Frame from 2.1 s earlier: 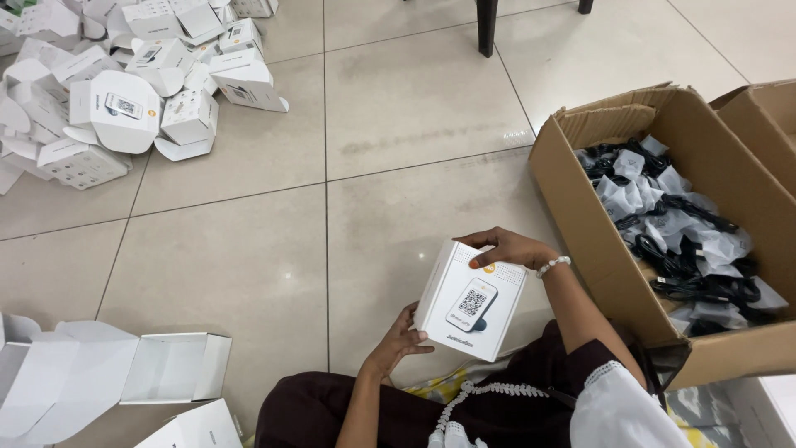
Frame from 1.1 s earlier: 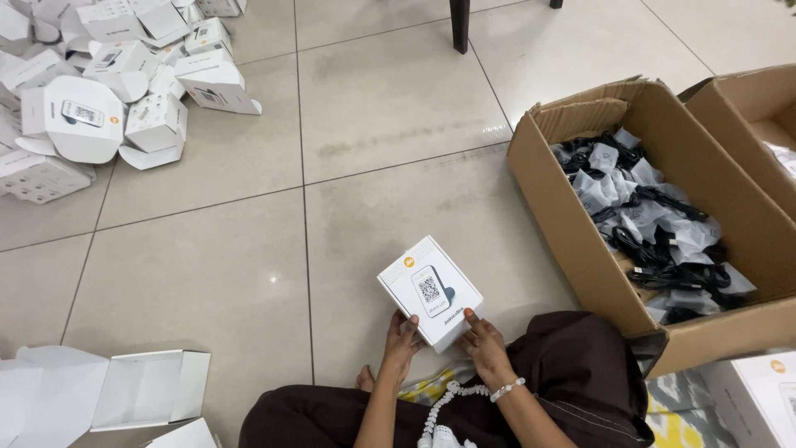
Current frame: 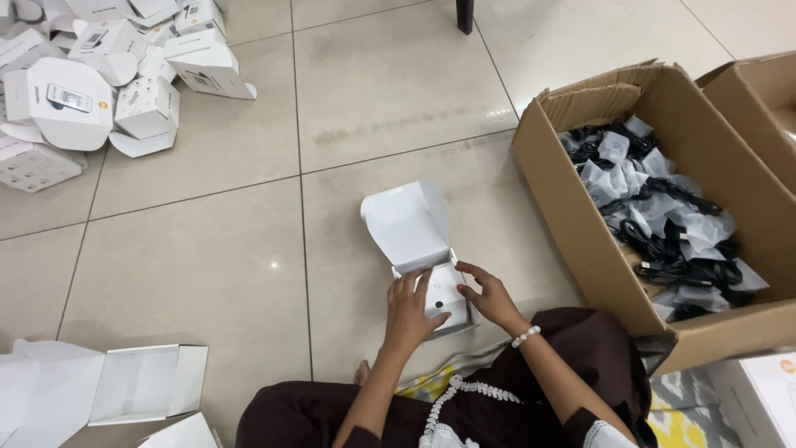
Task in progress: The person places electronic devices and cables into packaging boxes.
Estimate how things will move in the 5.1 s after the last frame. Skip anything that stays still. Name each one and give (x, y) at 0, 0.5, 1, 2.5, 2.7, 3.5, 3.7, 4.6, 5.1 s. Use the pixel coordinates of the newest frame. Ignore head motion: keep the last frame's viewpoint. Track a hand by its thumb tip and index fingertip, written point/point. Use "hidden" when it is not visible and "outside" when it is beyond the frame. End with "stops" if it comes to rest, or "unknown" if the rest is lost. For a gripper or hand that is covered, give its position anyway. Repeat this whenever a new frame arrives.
white product box with QR device picture: (429, 289) (430, 286) (426, 268) (435, 280) (435, 280) (424, 272) (424, 275) stops
white cardboard insert: (442, 296) (365, 264) (354, 320) stops
coiled black USB cable: hidden hidden hidden (638, 232) (607, 237) (433, 307) (432, 291) (438, 297) (438, 297)
left hand: (441, 305)/(414, 266) (378, 301)/(343, 253) (427, 317)/(419, 293) (616, 300)/(624, 258) (576, 289)/(560, 242) (424, 319)/(419, 307) (418, 302)/(420, 296) (668, 312)/(666, 295) (669, 354)/(684, 322)
right hand: (458, 283)/(456, 263) (465, 284)/(464, 270) (450, 298)/(450, 299) (657, 245)/(656, 228) (619, 251)/(626, 240) (446, 312)/(446, 299) (444, 297)/(442, 291) (672, 292)/(663, 285) (675, 247)/(696, 230)

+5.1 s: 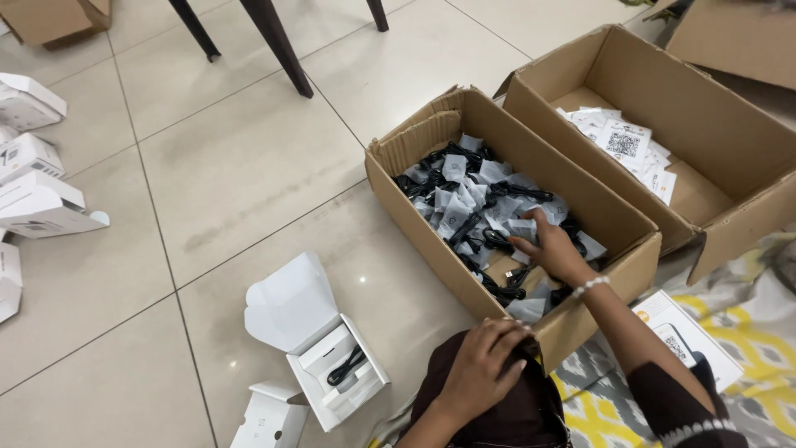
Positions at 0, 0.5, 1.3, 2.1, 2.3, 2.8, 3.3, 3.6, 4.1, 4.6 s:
power adapter in translucent wrap: (524, 231) (349, 381) (309, 432) (319, 398) (326, 401) (339, 374) (324, 362) (321, 362) stops
left hand: (520, 362)/(519, 328) (361, 404)/(357, 380) (322, 447)/(320, 417) (332, 399)/(333, 390) (341, 399)/(341, 395) (320, 390)/(321, 383) (316, 381)/(314, 364) (316, 380)/(311, 358) (316, 381)/(311, 357) (278, 436)/(207, 409)
right hand: (509, 249)/(521, 228) (354, 403)/(328, 365) (324, 432)/(307, 423) (338, 419)/(315, 391) (337, 426)/(319, 394) (347, 388)/(336, 361) (340, 367)/(323, 352) (337, 368)/(319, 349) (336, 364)/(321, 351) (334, 365)/(316, 345)

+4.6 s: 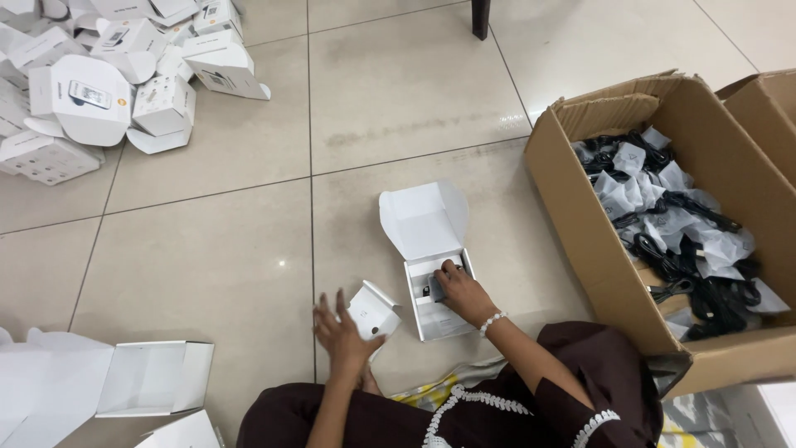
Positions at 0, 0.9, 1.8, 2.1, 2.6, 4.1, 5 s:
white product box with QR device picture: (438, 279) (438, 279) (438, 279) (438, 279) (438, 279) (447, 287) (456, 308)
white cardboard insert: (371, 314) (379, 319) (451, 280) (453, 279) (454, 284) (445, 305) hidden
left hand: (386, 335)/(341, 286) (351, 348)/(353, 311) (434, 306)/(414, 246) (432, 316)/(418, 250) (435, 315)/(423, 252) (418, 278)/(406, 255) (433, 365)/(425, 304)
right hand: (448, 298)/(439, 274) (412, 334)/(395, 294) (484, 301)/(475, 246) (490, 297)/(476, 243) (489, 302)/(478, 249) (469, 266)/(480, 239) (494, 359)/(473, 303)

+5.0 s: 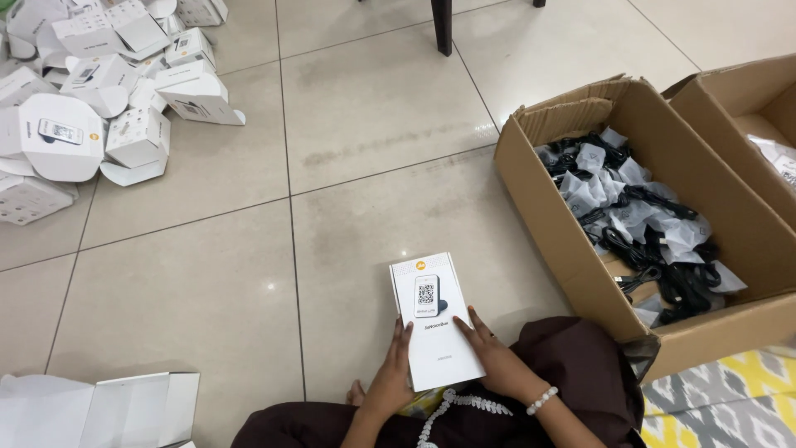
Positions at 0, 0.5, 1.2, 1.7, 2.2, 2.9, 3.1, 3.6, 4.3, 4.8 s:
white product box with QR device picture: (435, 320) (433, 322) (437, 324) (636, 293) outside outside outside hidden hidden hidden
left hand: (422, 380)/(410, 319) (402, 314)/(397, 313) (409, 324)/(394, 316) (606, 349)/(540, 272) outside/(747, 394) (515, 336)/(521, 322) (405, 338)/(408, 326) (405, 344)/(403, 331) (409, 357)/(404, 341) (408, 357)/(403, 340)
right hand: (481, 369)/(456, 314) (461, 298)/(457, 289) (469, 320)/(471, 291) (732, 335)/(708, 302) outside (563, 328)/(555, 318) (461, 318)/(453, 312) (445, 328)/(440, 321) stops

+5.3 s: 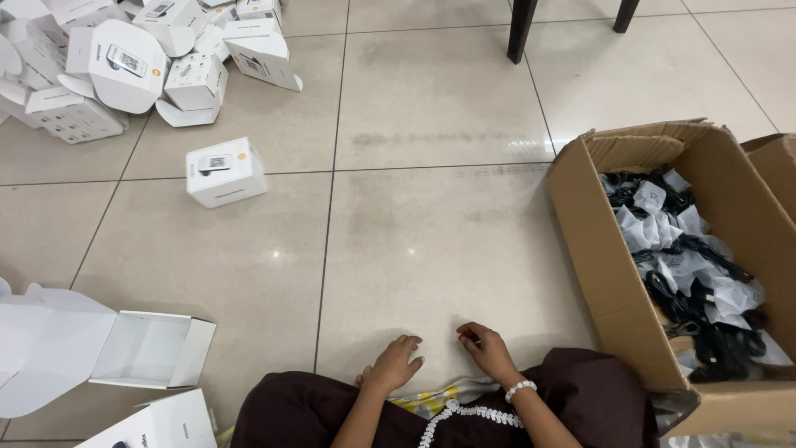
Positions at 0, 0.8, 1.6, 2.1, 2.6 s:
white product box with QR device picture: (225, 172) (318, 158) (409, 289) (432, 303) (452, 306)
left hand: (422, 360)/(419, 342) (332, 197)/(318, 170) (440, 368)/(439, 324) (408, 328)/(402, 323) (398, 319)/(377, 307)
right hand: (462, 339)/(459, 332) (355, 215)/(342, 190) (448, 332)/(440, 299) (457, 325)/(466, 312) (489, 307)/(490, 286)

